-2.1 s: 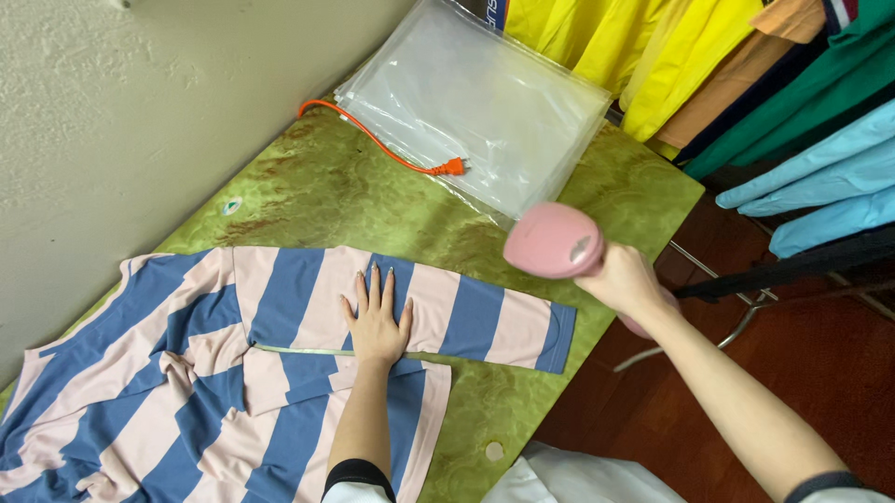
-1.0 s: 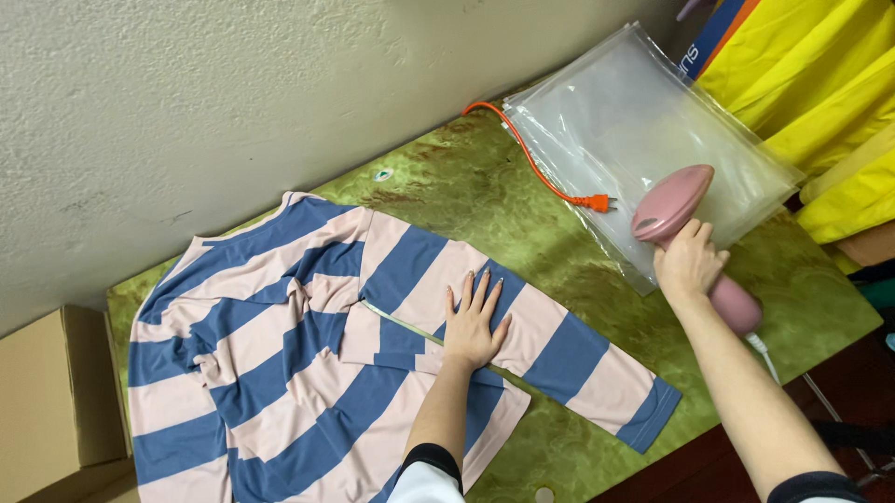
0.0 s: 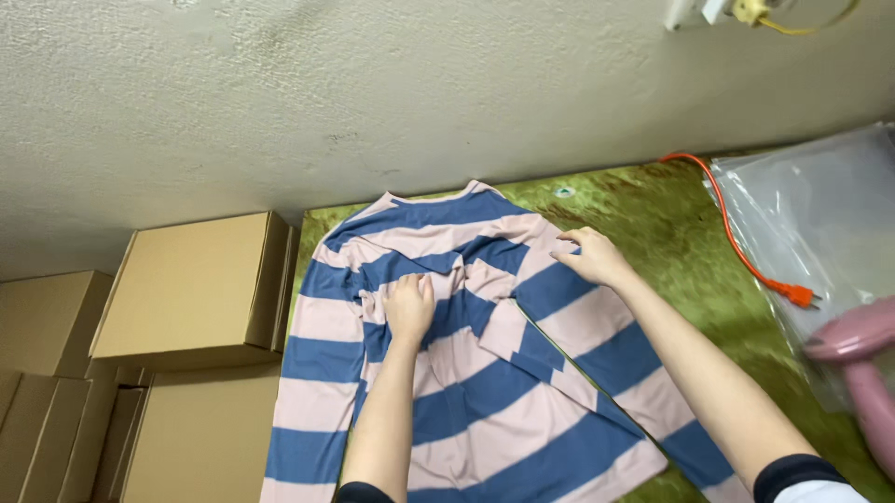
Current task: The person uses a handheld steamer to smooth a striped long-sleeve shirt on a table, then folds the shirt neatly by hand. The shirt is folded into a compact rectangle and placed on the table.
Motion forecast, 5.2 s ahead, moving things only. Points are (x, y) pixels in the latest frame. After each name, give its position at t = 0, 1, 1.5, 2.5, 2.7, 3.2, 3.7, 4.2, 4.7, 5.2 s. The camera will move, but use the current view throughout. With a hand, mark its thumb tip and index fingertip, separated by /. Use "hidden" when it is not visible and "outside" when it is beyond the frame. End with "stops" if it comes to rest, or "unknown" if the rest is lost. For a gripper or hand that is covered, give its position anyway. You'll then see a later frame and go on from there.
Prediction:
pink and blue striped long-sleeve shirt: (461, 363) (369, 286) (368, 321) outside outside outside hidden hidden hidden hidden
left hand: (430, 279)/(425, 280) (451, 251)/(449, 256) (438, 281)/(438, 281) (438, 388)/(447, 378) (461, 476)/(471, 469) outside outside outside outside outside
right hand: (558, 256)/(558, 238) (436, 270)/(433, 263) (392, 248)/(387, 250) (529, 287)/(516, 273) (577, 340)/(568, 336) (712, 494)/(710, 499) outside outside outside outside

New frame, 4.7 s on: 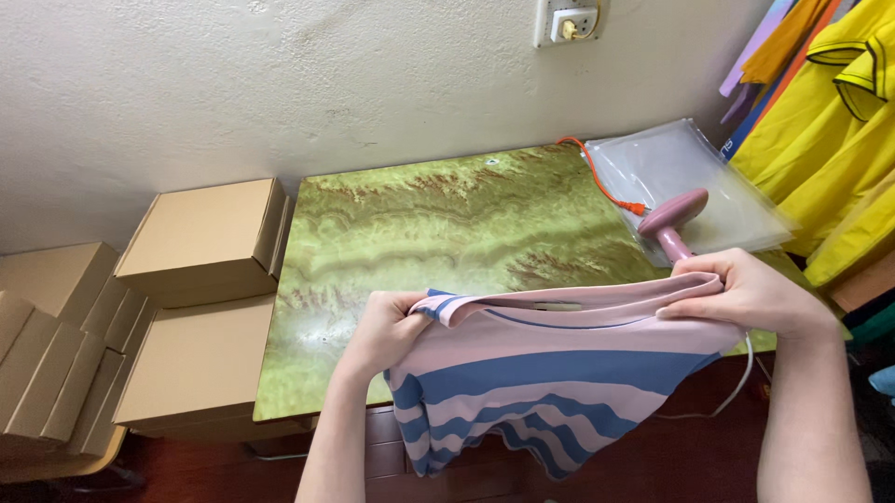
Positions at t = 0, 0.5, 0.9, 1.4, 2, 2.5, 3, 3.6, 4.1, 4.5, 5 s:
pink and blue striped long-sleeve shirt: (538, 384) (523, 375) (494, 341) (482, 302) (477, 258) (469, 241) (462, 247) (465, 251) stops
left hand: (427, 311)/(441, 328) (418, 294)/(416, 314) (386, 272)/(377, 291) (393, 216)/(394, 218) (401, 198)/(401, 205) (401, 188)/(400, 195) (396, 186)/(390, 193) (451, 199)/(443, 183) (456, 202)/(448, 187) stops
right hand: (662, 314)/(683, 309) (658, 283)/(663, 294) (618, 252)/(634, 268) (568, 191)/(573, 193) (509, 167)/(518, 170) (494, 163)/(503, 166) (482, 163)/(491, 164) (532, 212)/(542, 218) (553, 192)/(557, 190) (551, 213)/(553, 217) (560, 217)/(568, 221)

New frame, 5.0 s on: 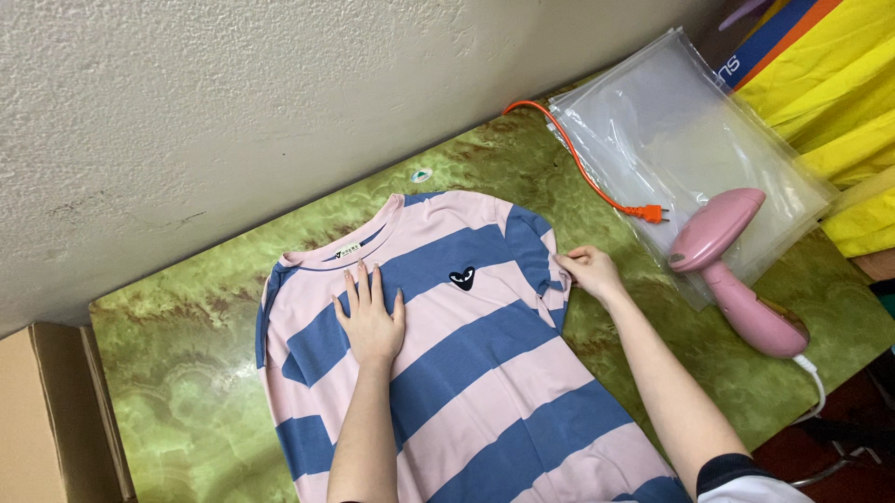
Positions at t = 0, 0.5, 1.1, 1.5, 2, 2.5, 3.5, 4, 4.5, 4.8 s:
pink and blue striped long-sleeve shirt: (447, 370) (455, 372) (454, 366) (453, 351) (454, 351) (460, 348) (464, 343) (466, 338) (471, 341) (477, 353)
left hand: (400, 293)/(377, 267) (399, 294)/(378, 268) (436, 256)/(426, 231) (445, 233)/(437, 210) (444, 233)/(433, 206) (444, 233)/(432, 205) (502, 231)/(479, 202) (513, 238)/(489, 206) stops
right hand: (558, 261)/(568, 257) (557, 228)/(558, 233) (550, 231)/(554, 242) (580, 193)/(575, 193) (583, 196)/(591, 201) (641, 245)/(648, 250) (608, 236)/(603, 224) (698, 275)/(719, 274) (791, 263)/(811, 272) (800, 270)/(820, 283)

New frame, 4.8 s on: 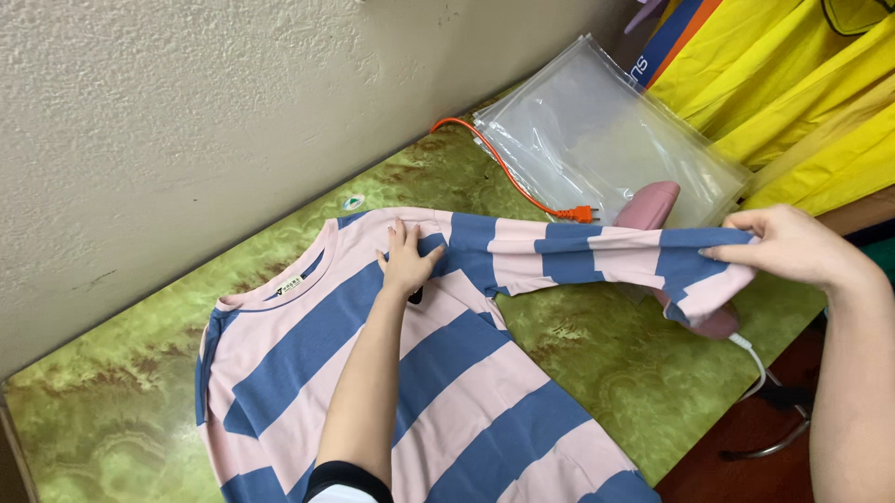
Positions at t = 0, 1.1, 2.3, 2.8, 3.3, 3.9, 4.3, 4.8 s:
pink and blue striped long-sleeve shirt: (420, 377) (403, 451) (413, 421) (415, 409) (410, 412) (408, 412) (407, 416) (412, 408)
left hand: (443, 248)/(419, 227) (447, 409)/(447, 419) (427, 490)/outside outside outside outside outside outside
right hand: (705, 255)/(725, 264) outside (427, 239)/(437, 252) (434, 234)/(456, 238) (441, 214)/(457, 215) (451, 224)/(462, 229) (445, 244)/(460, 241) (452, 229)/(470, 233)

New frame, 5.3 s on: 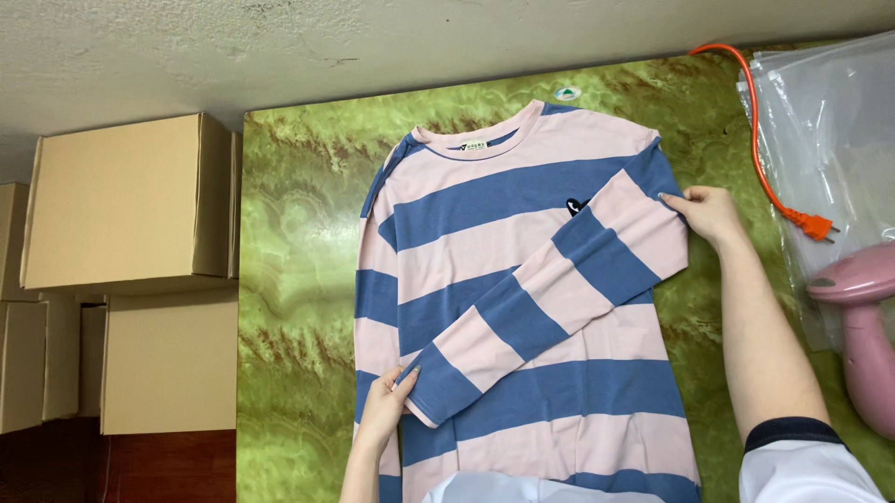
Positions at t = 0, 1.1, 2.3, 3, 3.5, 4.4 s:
pink and blue striped long-sleeve shirt: (529, 307) (518, 308) (519, 298) (514, 297) stops
left hand: (418, 369)/(424, 379) (412, 381)/(411, 395) (411, 371)/(414, 384) (397, 367)/(399, 385) (396, 366)/(394, 384) (534, 216)/(524, 211)
right hand: (661, 197)/(684, 214) (645, 173)/(656, 187) (600, 164)/(610, 140) (627, 185)/(646, 145) (662, 181)/(681, 173) (658, 226)/(667, 232)

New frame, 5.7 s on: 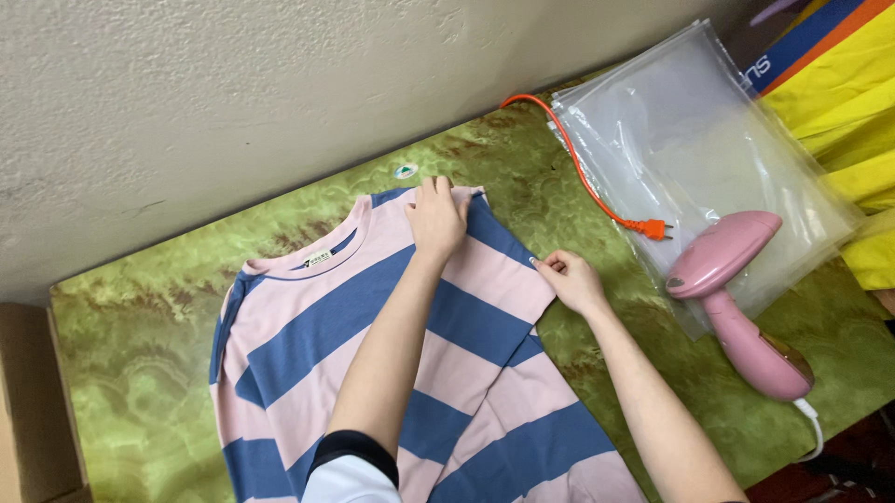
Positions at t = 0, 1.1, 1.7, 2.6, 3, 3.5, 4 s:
pink and blue striped long-sleeve shirt: (413, 370) (455, 366) (451, 380) (440, 413) stops
left hand: (466, 203)/(449, 190) (429, 436)/(403, 403) outside outside outside outside outside
right hand: (537, 269)/(544, 270) (457, 282)/(467, 244) (348, 362)/(348, 315) (295, 479)/(275, 431) (287, 483)/(270, 433) (291, 481)/(272, 432) (291, 476)/(270, 431)

